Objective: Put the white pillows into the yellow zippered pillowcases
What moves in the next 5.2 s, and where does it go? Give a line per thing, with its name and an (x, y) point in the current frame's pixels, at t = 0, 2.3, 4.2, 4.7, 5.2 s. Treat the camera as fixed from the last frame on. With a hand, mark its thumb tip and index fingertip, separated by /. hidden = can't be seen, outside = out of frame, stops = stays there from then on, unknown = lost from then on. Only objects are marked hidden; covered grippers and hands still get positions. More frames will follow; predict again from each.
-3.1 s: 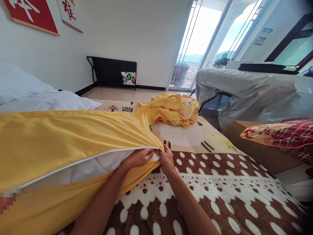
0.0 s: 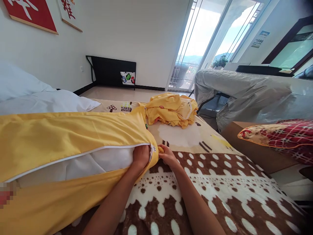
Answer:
yellow zippered pillowcase with carrot print: (68, 147) (97, 171) (94, 169) (97, 174) (104, 190)
white pillow insert: (83, 166) outside (80, 198) (92, 185) (97, 178)
left hand: (147, 145)/(151, 145) (105, 137)/(107, 125) unknown
right hand: (155, 154)/(153, 149) (169, 148)/(162, 149) (169, 147)/(170, 149) (175, 143)/(174, 145) (178, 126)/(176, 124)

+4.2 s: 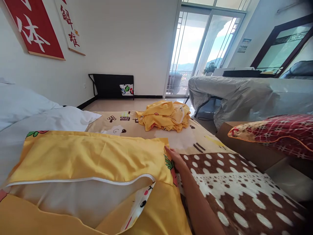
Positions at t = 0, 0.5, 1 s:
yellow zippered pillowcase with carrot print: (95, 173) (99, 179) (104, 192)
white pillow insert: (83, 199) (94, 189) (99, 181)
right hand: (163, 149)/(164, 151) (169, 145)/(169, 148) (169, 129)/(168, 128)

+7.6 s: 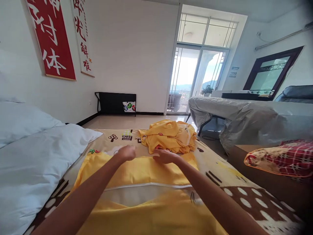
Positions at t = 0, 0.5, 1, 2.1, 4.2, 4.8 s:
yellow zippered pillowcase with carrot print: (142, 189) (139, 196) (144, 203) (137, 228) (140, 222) (135, 226)
white pillow insert: (137, 195) (135, 195) (136, 194) (131, 210) (139, 186) (135, 199)
right hand: (155, 157)/(155, 153) (171, 164)/(170, 162) (193, 163)/(191, 157) (162, 209)/(154, 205) outside outside/(219, 218)

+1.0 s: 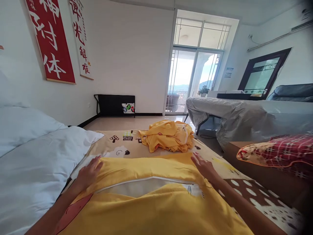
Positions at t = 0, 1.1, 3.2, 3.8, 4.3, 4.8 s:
yellow zippered pillowcase with carrot print: (147, 196) (142, 213) (143, 215) (139, 218) (144, 218) (143, 201)
white pillow insert: (139, 187) (138, 196) (141, 182) (140, 187) stops
left hand: (108, 164)/(110, 156) (123, 204)/(118, 208) unknown
right hand: (190, 159)/(189, 154) (163, 197)/(157, 194) outside (218, 229)/(213, 206) (176, 171)/(174, 159) (152, 174)/(151, 165)

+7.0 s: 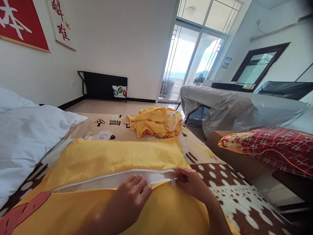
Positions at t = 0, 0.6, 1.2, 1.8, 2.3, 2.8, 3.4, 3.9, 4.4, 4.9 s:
yellow zippered pillowcase with carrot print: (120, 189) (127, 191) stops
left hand: (144, 192)/(149, 193) (172, 183)/(173, 183) (177, 188)/(177, 186) (179, 190)/(182, 180) (182, 176)/(179, 178) (184, 175)/(184, 178) (184, 177)/(182, 175) (182, 173)/(180, 175) (179, 172)/(180, 178) (178, 173)/(176, 173)
right hand: (181, 181)/(178, 181) (187, 181)/(184, 183) (184, 177)/(187, 180) (182, 173)/(187, 182) (187, 173)/(188, 178) (188, 172)/(190, 178) (187, 173)/(190, 179) (183, 178)/(183, 177) (184, 176)/(184, 178) (183, 174)/(179, 171)

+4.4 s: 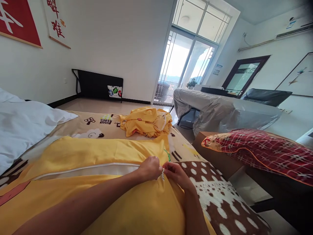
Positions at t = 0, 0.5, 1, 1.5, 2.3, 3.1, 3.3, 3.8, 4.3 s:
left hand: (158, 167)/(158, 173) (156, 167)/(155, 168) (159, 168)/(157, 168) (155, 167)/(154, 169) (148, 166)/(148, 169) (148, 166)/(147, 171) (146, 166)/(145, 170) (133, 167)/(131, 173) (120, 168)/(117, 175)
right hand: (162, 171)/(163, 172) (160, 168)/(158, 166) (155, 169)/(153, 171) (158, 173)/(159, 172) (160, 174)/(164, 177) (161, 178)/(158, 178) (161, 178)/(159, 179) (160, 179)/(157, 181) (160, 179)/(157, 181)

